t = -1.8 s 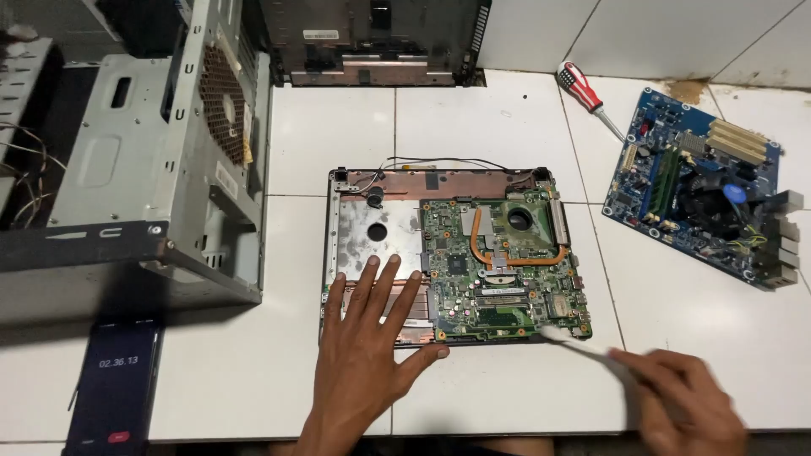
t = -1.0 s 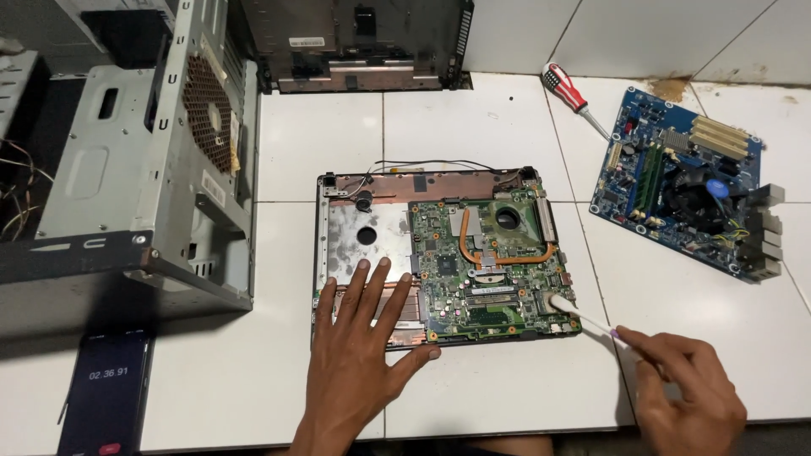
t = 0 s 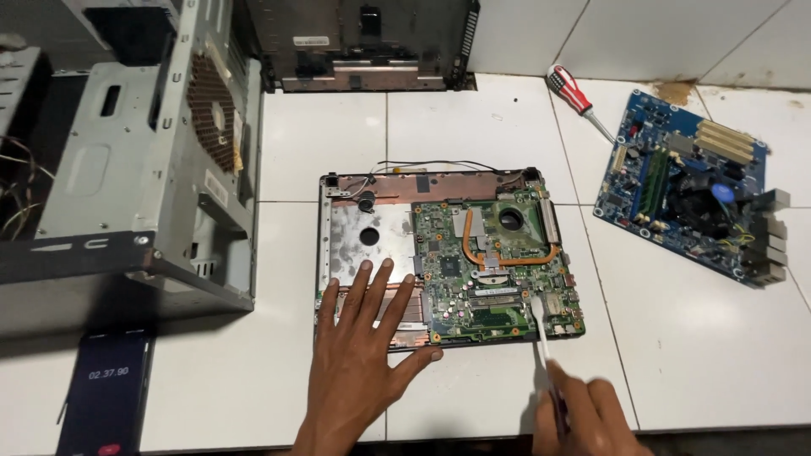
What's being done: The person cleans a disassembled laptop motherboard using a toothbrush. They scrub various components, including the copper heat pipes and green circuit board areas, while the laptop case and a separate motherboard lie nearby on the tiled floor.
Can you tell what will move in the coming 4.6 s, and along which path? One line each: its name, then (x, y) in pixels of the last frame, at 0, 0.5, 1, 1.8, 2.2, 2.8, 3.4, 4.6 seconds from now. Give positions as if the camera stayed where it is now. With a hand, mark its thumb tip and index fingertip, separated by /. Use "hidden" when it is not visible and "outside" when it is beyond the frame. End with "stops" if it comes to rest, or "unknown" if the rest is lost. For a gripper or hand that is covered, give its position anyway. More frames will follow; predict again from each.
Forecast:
white and purple toothbrush: (545, 352) (579, 340) (592, 317) (599, 329) (593, 303) (602, 366) (626, 377) (575, 350)
right hand: (553, 392)/(547, 365) (599, 379)/(588, 340) (619, 357)/(607, 318) (616, 358)/(618, 324) (607, 330)/(605, 296) (613, 399)/(608, 360) (644, 399)/(644, 373) (597, 369)/(594, 346)

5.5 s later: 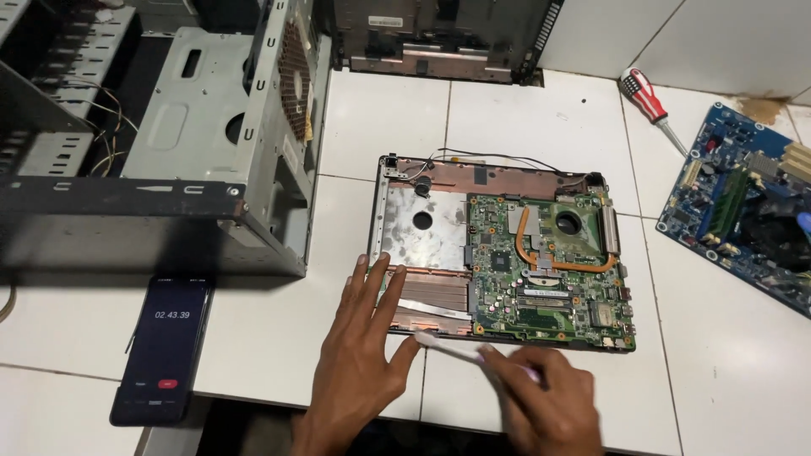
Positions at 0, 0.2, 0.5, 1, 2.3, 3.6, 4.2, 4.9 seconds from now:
white and purple toothbrush: (475, 357) (483, 354) (415, 346) (394, 315) (494, 297) (517, 228) (525, 212) (525, 216)
left hand: (415, 334)/(403, 270) (419, 335)/(396, 266) (398, 342)/(373, 252) (393, 332)/(363, 246) (471, 293)/(467, 242) stops
right hand: (487, 372)/(483, 351) (498, 372)/(496, 347) (455, 399)/(425, 355) (410, 375)/(401, 347) (497, 339)/(496, 303) (528, 244)/(523, 226) (527, 233)/(525, 216) (528, 240)/(522, 220)

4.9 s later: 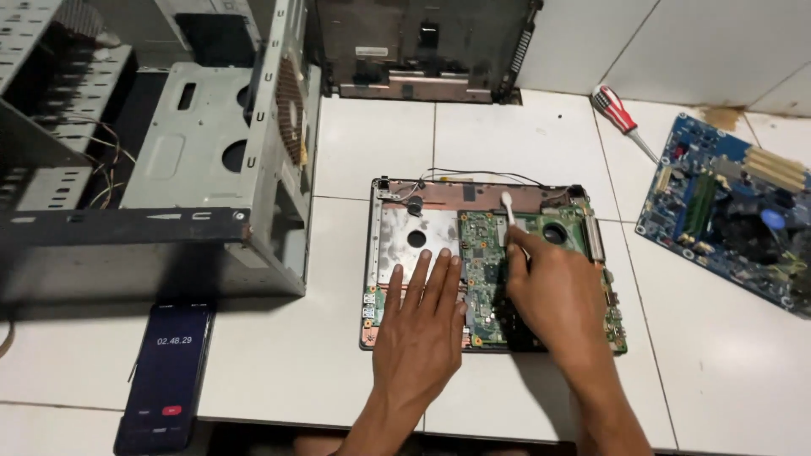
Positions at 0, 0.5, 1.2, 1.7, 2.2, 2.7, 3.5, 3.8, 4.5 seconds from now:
white and purple toothbrush: (512, 228) (511, 229) (514, 237) (507, 227) (485, 295) (529, 353) (536, 350) (556, 328) (581, 303)
right hand: (516, 251)/(510, 232) (513, 261)/(507, 239) (513, 270)/(509, 247) (509, 256)/(504, 233) (490, 346)/(485, 303) (557, 407)/(532, 366) (558, 403)/(539, 355) (574, 387)/(560, 343) (599, 312)/(594, 305)

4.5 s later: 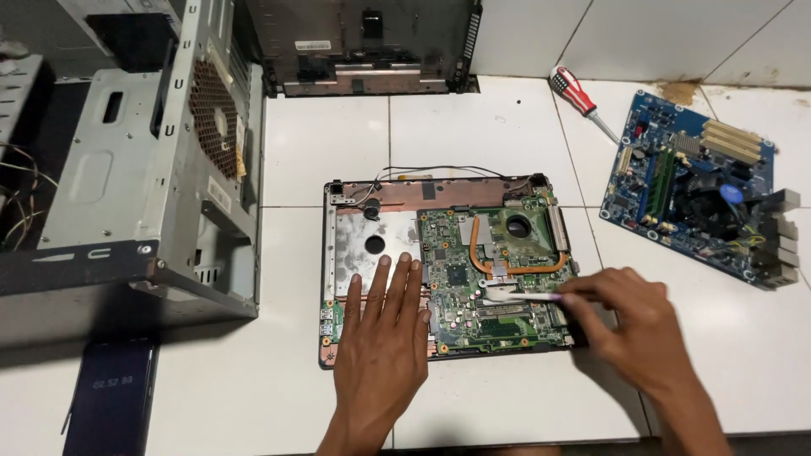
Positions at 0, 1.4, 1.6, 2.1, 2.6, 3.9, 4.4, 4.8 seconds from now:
white and purple toothbrush: (547, 296) (507, 351) (565, 356) (613, 369) (589, 362) (606, 320) (600, 300) (614, 307)
right hand: (565, 304)/(561, 297) (525, 361)/(524, 351) (587, 369)/(582, 359) (626, 381)/(627, 364) (615, 400)/(607, 362) (632, 342)/(620, 318) (604, 309)/(620, 302) (629, 315)/(634, 311)

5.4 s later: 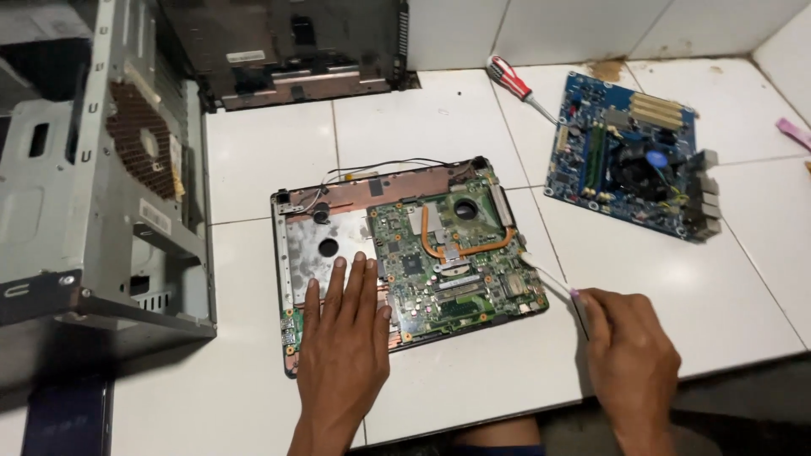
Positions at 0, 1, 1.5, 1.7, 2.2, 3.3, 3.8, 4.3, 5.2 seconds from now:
white and purple toothbrush: (568, 290) (588, 339) (504, 216) (494, 222) (459, 353) (416, 350) (489, 329) (504, 329) (463, 329)
open laptop base with green motherboard: (403, 258) (403, 258) (418, 259) (405, 246) (369, 233) stops
left hand: (387, 312)/(373, 262) (413, 349)/(421, 278) (363, 356)/(417, 283) (339, 286)/(397, 255) (293, 327)/(305, 282) (328, 360)/(330, 309) (326, 359)/(332, 309) (309, 360)/(319, 309) (313, 360)/(318, 307)
right hand: (589, 301)/(586, 292) (615, 358)/(605, 340) (505, 229)/(524, 176) (501, 235)/(520, 207) (474, 368)/(468, 340) (442, 360)/(429, 343) (508, 340)/(500, 326) (522, 342)/(516, 322) (494, 341)/(480, 326)

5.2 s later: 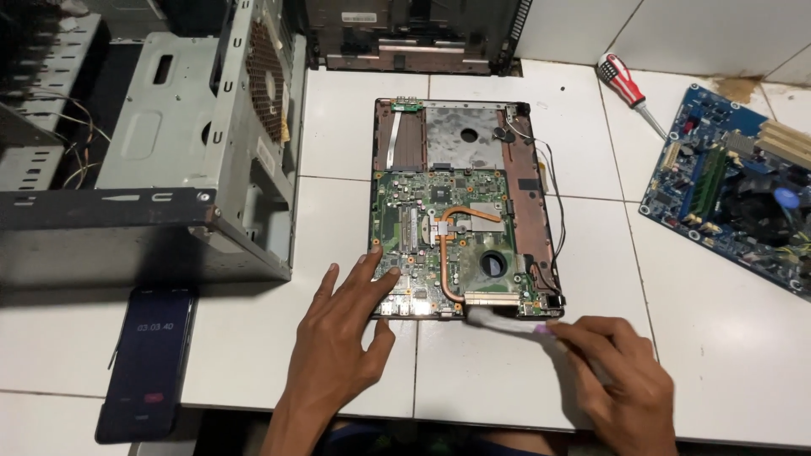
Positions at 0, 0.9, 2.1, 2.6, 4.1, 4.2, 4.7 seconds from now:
white and purple toothbrush: (532, 328) (554, 330) (573, 283) (511, 260) (436, 326) (435, 295) (423, 334)
right hand: (563, 347)/(553, 330) (575, 376)/(565, 336) (606, 299)/(583, 279) (536, 268)/(518, 252) (450, 377)/(454, 324) (433, 340)/(447, 295) (439, 385)/(439, 331)

